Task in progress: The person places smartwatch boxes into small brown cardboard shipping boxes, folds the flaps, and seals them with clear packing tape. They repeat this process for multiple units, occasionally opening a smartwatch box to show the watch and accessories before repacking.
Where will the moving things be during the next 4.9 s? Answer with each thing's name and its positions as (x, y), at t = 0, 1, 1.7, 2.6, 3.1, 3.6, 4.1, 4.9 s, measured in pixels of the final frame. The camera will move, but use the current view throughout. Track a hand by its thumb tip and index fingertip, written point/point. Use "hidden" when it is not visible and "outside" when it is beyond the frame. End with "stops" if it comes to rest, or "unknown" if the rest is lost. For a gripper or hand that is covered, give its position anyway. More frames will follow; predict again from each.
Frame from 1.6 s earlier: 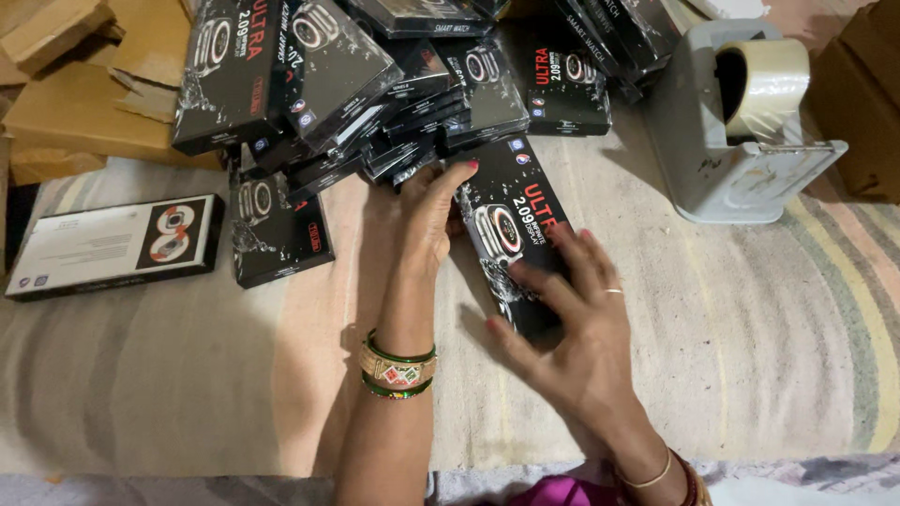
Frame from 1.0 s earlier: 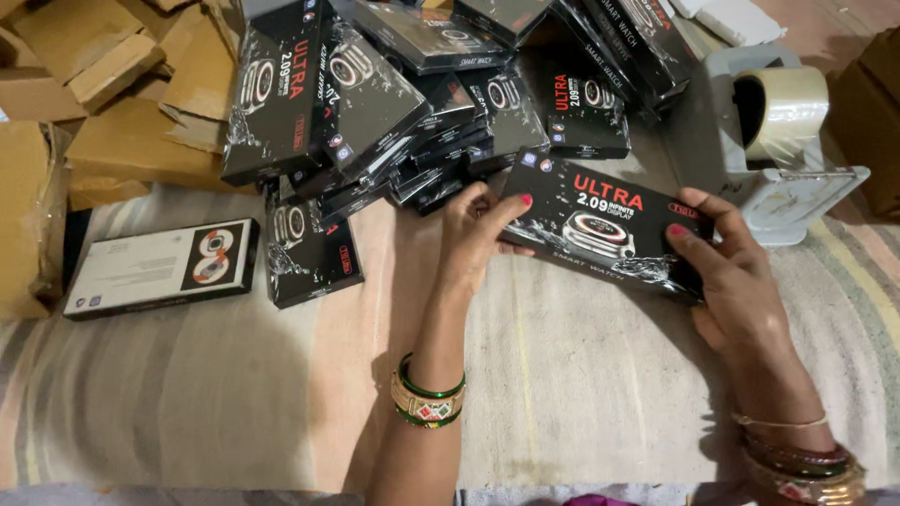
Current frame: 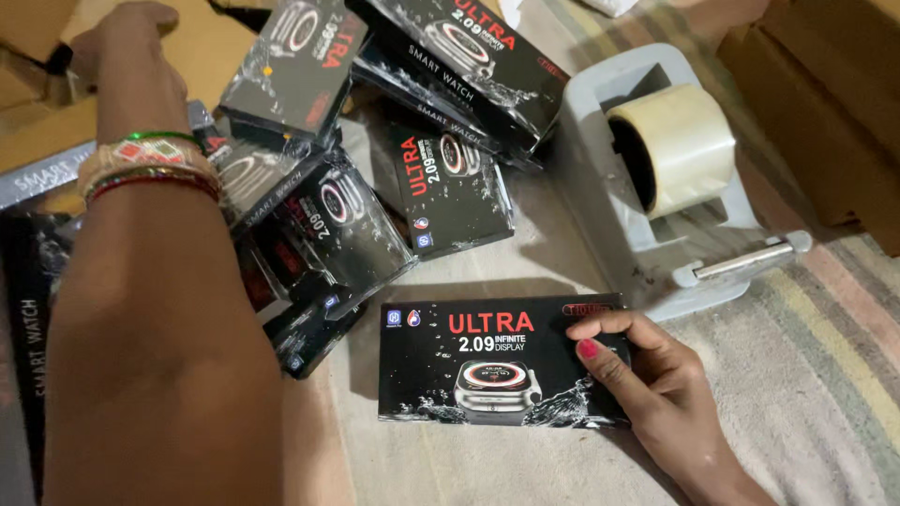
black smartwatch box: (503, 360) (609, 298) (667, 275) (609, 289) (628, 285) (630, 283) (636, 286) (640, 347)
small brown cardboard shipping box: hidden (427, 437) (396, 440) (396, 425) (400, 409) (397, 397) (399, 395) (395, 422)
left hand: (355, 95)/(336, 98) (501, 496)/(461, 414) (358, 467)/(375, 354) (498, 406)/(474, 355) (494, 373)/(479, 337) (487, 386)/(460, 320) (500, 388)/(471, 328) (532, 445)/(472, 322)
right hand: (590, 351)/(577, 338) (699, 322)/(711, 312) (787, 339)/(814, 333) (717, 284)/(729, 269) (734, 287)/(743, 281) (731, 282)/(740, 273) (738, 286)/(749, 279) (731, 323)/(721, 301)

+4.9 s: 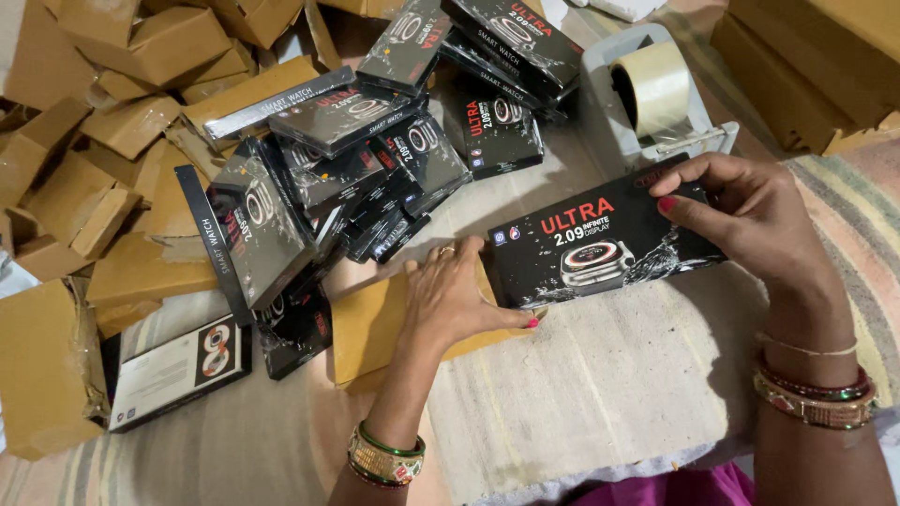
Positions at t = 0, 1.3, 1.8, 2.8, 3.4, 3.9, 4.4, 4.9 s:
black smartwatch box: (602, 236) (533, 260) (518, 278) (513, 261) hidden hidden hidden hidden
small brown cardboard shipping box: (422, 318) (458, 316) (448, 322) (456, 326) (452, 328) (447, 332) (447, 340) (445, 342)
left hand: (528, 329)/(479, 244) (519, 348)/(456, 229) (484, 380)/(439, 254) (503, 361)/(437, 251) (544, 321)/(505, 252) (528, 279)/(498, 243) (518, 366)/(471, 248) (521, 366)/(471, 250)
right hand: (666, 206)/(656, 189) (530, 260)/(529, 236) (523, 278)/(516, 267) (526, 253)/(527, 267) (542, 283)/(562, 266) (542, 267)/(547, 279) (521, 294)/(521, 275) (517, 293)/(512, 275)

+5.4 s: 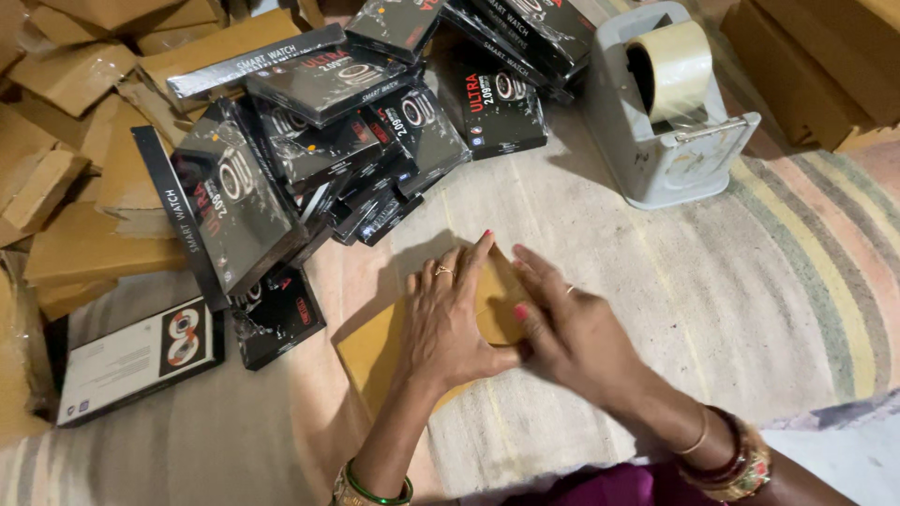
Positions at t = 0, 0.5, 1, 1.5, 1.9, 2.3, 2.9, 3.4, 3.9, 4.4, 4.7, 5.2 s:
small brown cardboard shipping box: (436, 330) (436, 326) (453, 307) (455, 313) (457, 307) (446, 306) (463, 306) (462, 305) (458, 306) (480, 271) (490, 277) (489, 283)
strip of clear tape: hidden hidden hidden (717, 129) (685, 182) (716, 185) (506, 205) (488, 207) hidden hidden hidden hidden
left hand: (523, 353)/(483, 232) (518, 317)/(488, 229) (520, 245)/(474, 205) (520, 246)/(482, 215) (519, 246)/(478, 206) (475, 249)/(463, 215) (494, 236)/(473, 190) (501, 239)/(466, 197) (485, 260)/(439, 159) (492, 292)/(424, 214) (415, 303)/(382, 272) (439, 294)/(400, 273)
right hand: (524, 311)/(522, 246) (549, 291)/(544, 243) (678, 119)/(715, 118) (739, 122)/(742, 132) (694, 170)/(699, 172) (717, 198)/(721, 189) (530, 225)/(529, 206) (519, 197)/(638, 32) (463, 221)/(450, 178) (501, 183)/(492, 159) (532, 186)/(527, 170) (525, 213)/(515, 182)

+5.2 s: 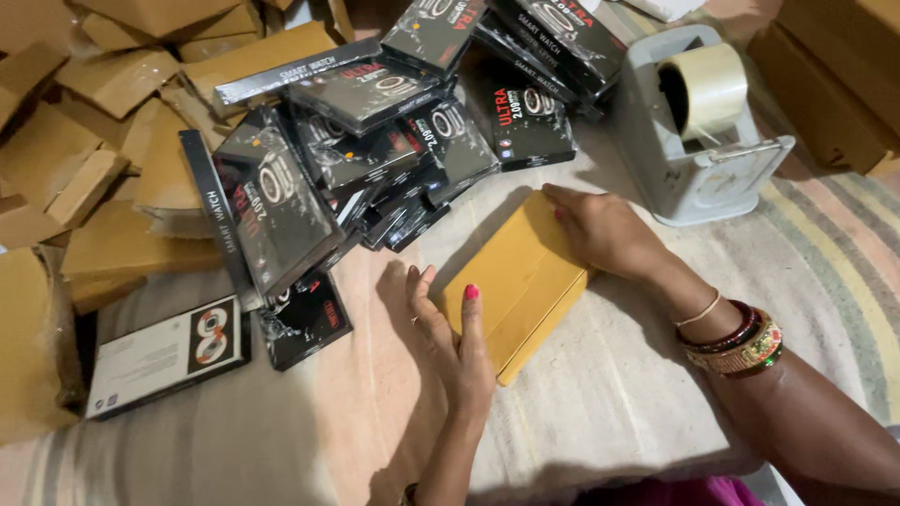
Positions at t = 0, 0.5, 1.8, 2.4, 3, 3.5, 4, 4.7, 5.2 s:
small brown cardboard shipping box: (517, 285) (498, 242) (497, 257) (493, 260) (487, 258) hidden hidden hidden hidden
black smartwatch box: (453, 141) (453, 141) (453, 141) (453, 141) (453, 141) (453, 141) (453, 141) (453, 133) (542, 215)
left hand: (469, 296)/(429, 274) (420, 347)/(391, 296) (440, 258)/(438, 237) (444, 273)/(425, 240) (411, 277)/(401, 243) (434, 278)/(435, 258) (444, 276)/(443, 258) (448, 280)/(444, 268) (458, 283)/(454, 264)
right hand: (555, 216)/(544, 185) (585, 181)/(572, 134) (533, 225)/(538, 182) (534, 227)/(548, 175) (559, 290)/(528, 201) unknown

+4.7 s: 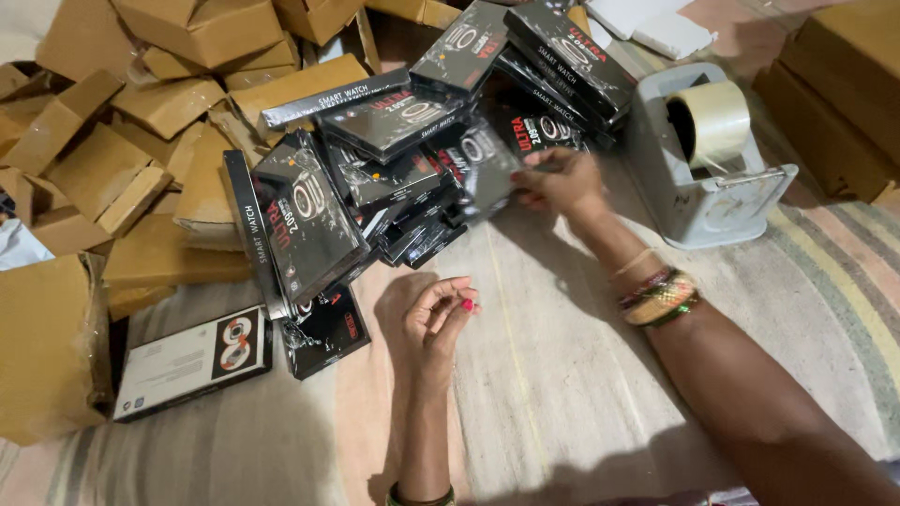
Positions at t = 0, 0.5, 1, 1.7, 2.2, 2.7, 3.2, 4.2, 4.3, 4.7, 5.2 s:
black smartwatch box: (478, 166) (559, 244) (530, 260) (528, 265) (535, 260) (535, 264) (566, 224) (689, 116) (706, 113) (635, 127) (574, 238)
small brown cardboard shipping box: (169, 253) (169, 253) (169, 253) (169, 253) (169, 253) (169, 246) (187, 298) (523, 185) (413, 214) (457, 294) (444, 318)
left hand: (468, 301)/(465, 290) (476, 306)/(472, 287) (468, 308)/(465, 289) (470, 305)/(468, 289) (181, 268)/(145, 288) (196, 247)/(204, 257) (233, 352)/(234, 334) (503, 294)/(482, 262) (486, 300)/(474, 279) (546, 352)/(515, 318) (482, 365)/(457, 263)
right hand: (520, 173)/(528, 162) (571, 249)/(565, 207) (557, 310)/(512, 223) (552, 311)/(512, 229) (548, 308)/(515, 219) (563, 305)/(511, 228) (614, 270)/(555, 197) (713, 154)/(676, 66) (721, 147)/(684, 69) (662, 198)/(634, 100) (585, 290)/(557, 200)

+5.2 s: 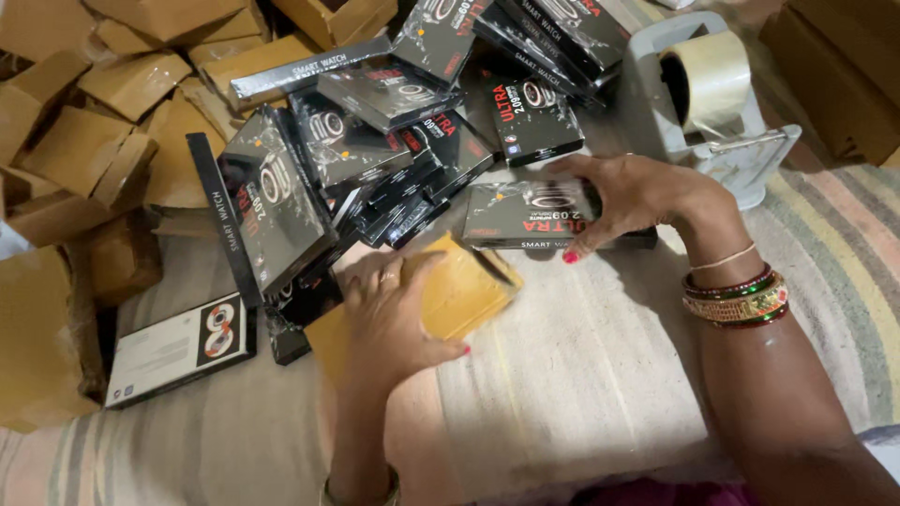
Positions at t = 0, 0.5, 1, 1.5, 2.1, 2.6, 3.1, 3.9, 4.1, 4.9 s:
black smartwatch box: (555, 214) (563, 211) (579, 223) (582, 233) (577, 224) (602, 254) (559, 271) (497, 278) (487, 293) (504, 279)
small brown cardboard shipping box: (411, 312) (412, 326) (423, 320) (422, 330) (419, 329) (418, 332) (407, 336) (410, 341) (411, 337) (423, 322)
left hand: (465, 348)/(436, 244) (515, 320)/(480, 248) (516, 331)/(501, 262) (486, 270)/(460, 237) (479, 259)/(467, 248) (474, 258)/(467, 253) (479, 224)/(453, 257) (474, 221)/(448, 261) (473, 221)/(448, 262) (476, 362)/(447, 233)
right hand: (571, 267)/(541, 170) (584, 214)/(593, 178) (592, 213)/(565, 180) (589, 218)/(563, 182) (601, 197)/(572, 164) (608, 230)/(589, 200) (550, 236)/(526, 229) (508, 269)/(506, 249) (491, 285)/(492, 278) (548, 313)/(484, 241)

